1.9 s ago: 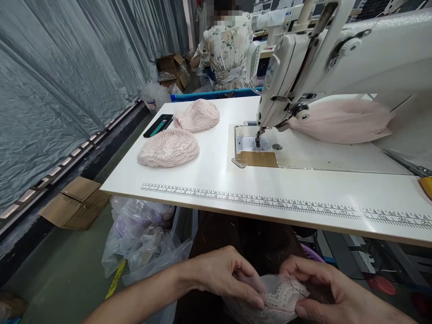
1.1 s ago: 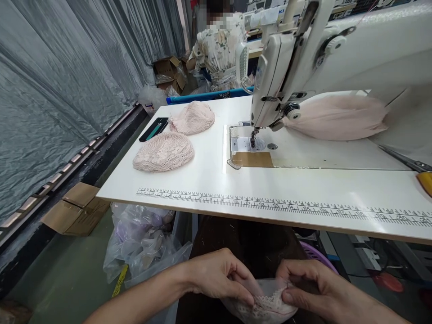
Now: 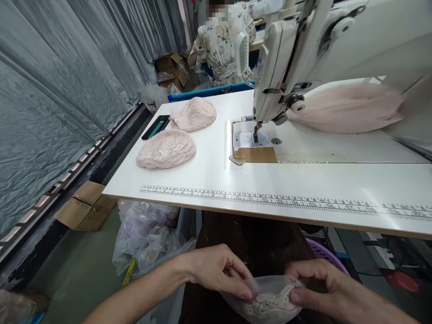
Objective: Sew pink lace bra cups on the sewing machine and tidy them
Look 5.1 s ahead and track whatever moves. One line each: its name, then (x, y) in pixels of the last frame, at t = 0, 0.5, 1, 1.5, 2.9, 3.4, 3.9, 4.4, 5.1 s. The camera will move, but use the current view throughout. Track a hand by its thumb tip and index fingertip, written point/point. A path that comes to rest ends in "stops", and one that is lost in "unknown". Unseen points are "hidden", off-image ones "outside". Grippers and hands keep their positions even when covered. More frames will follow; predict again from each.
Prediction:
pink lace bra cup: (267, 300) (267, 304) (271, 305) (276, 303) (283, 307) (281, 310) (285, 308) (279, 308) (269, 302)
left hand: (260, 302)/(263, 297) (258, 294)/(265, 303) (255, 305)/(256, 304) (263, 303)/(262, 310) outside/(282, 313) outside/(277, 319) outside/(277, 313) outside/(267, 313) outside/(262, 303)
right hand: (283, 296)/(290, 304) (284, 297)/(293, 304) (278, 290)/(298, 305) (286, 292)/(307, 305) (289, 299)/(309, 309) (296, 317)/(295, 309) outside/(293, 306) (298, 318)/(295, 309) (282, 292)/(282, 291)

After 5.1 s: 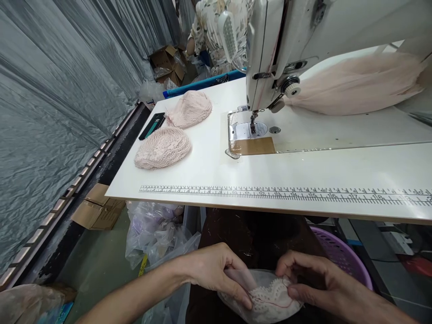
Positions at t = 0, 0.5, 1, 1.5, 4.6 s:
pink lace bra cup: (267, 296) (264, 295) (271, 250) (334, 193) (310, 267)
pink lace bra cup: hidden hidden (227, 245) (175, 156) (188, 150)
left hand: outside/(260, 297) outside/(255, 297) (246, 231)/(241, 224) (211, 126)/(211, 117) (341, 260)/(295, 257)

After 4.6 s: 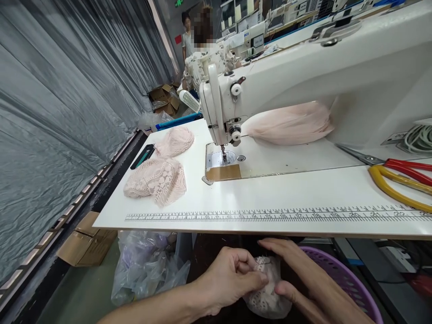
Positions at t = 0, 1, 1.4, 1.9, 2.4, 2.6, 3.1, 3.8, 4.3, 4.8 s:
pink lace bra cup: (266, 288) (246, 286) (237, 274) (253, 294) (240, 317) (243, 301) (242, 302) (248, 303) (247, 302) (255, 199)
left hand: (280, 277)/(256, 279) (242, 297)/(246, 310) (254, 310)/(249, 313) (256, 315)/outside (246, 307)/(240, 296) (251, 310)/(232, 297) (249, 319)/(231, 306) outside/(228, 321) outside/(224, 310) (239, 209)/(229, 208)

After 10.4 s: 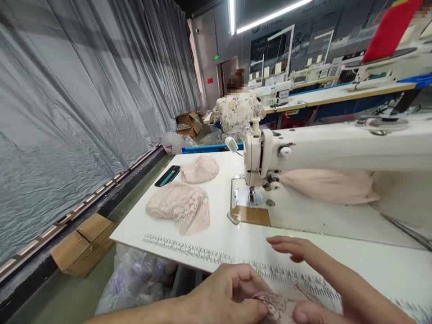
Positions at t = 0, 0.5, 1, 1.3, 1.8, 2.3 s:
pink lace bra cup: (283, 304) outside outside outside outside outside
left hand: (274, 317)/(270, 304) outside outside outside outside outside
right hand: (289, 303)/(275, 251) outside outside outside outside outside

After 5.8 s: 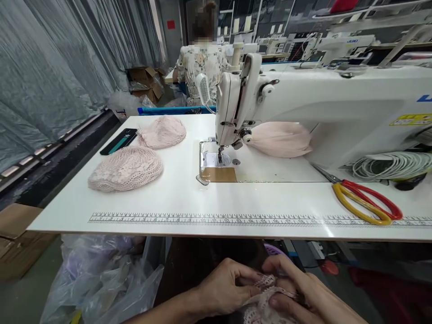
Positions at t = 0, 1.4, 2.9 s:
pink lace bra cup: (267, 304) (254, 306) (259, 309)
left hand: (269, 295)/(279, 297) (254, 299)/(254, 310) (252, 309)/(256, 312)

